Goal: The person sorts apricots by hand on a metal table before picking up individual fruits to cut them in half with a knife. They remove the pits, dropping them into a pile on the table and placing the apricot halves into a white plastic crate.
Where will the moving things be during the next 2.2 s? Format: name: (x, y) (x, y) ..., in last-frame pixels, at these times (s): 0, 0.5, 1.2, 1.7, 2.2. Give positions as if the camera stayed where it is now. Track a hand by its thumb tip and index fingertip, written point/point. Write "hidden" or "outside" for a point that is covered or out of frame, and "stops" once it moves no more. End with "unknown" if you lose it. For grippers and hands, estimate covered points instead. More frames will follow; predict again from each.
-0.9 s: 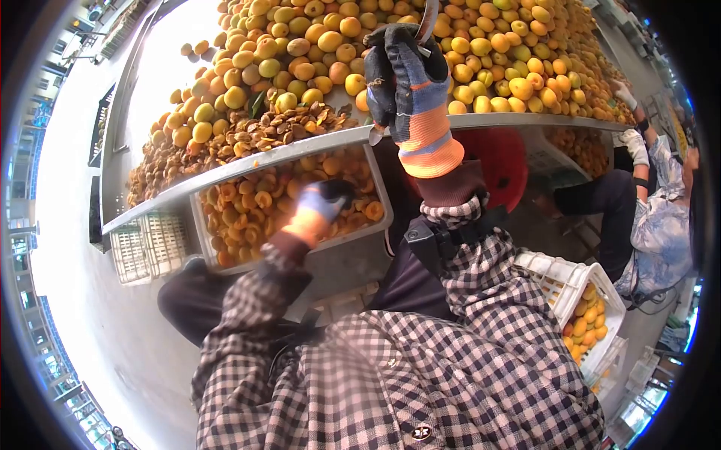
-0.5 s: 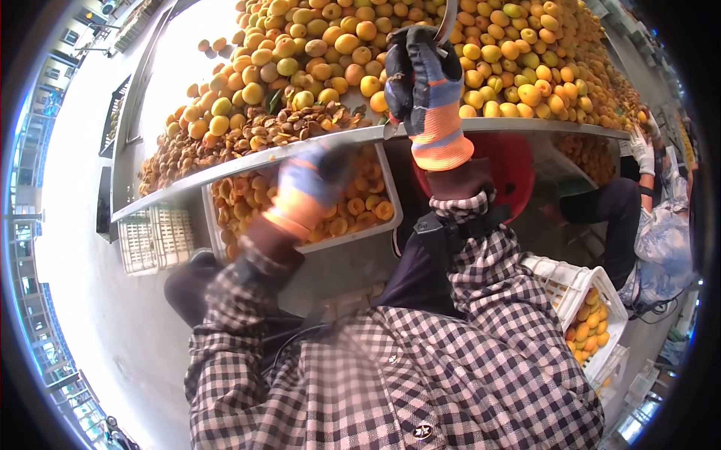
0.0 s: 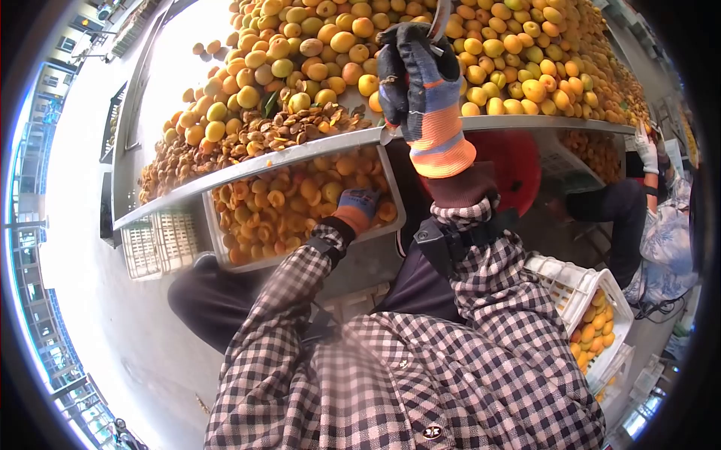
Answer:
left hand: (378, 207)/(376, 197) (380, 199)/(380, 191) (338, 190)/(337, 173) (373, 175)/(368, 165) (338, 171)/(321, 145)

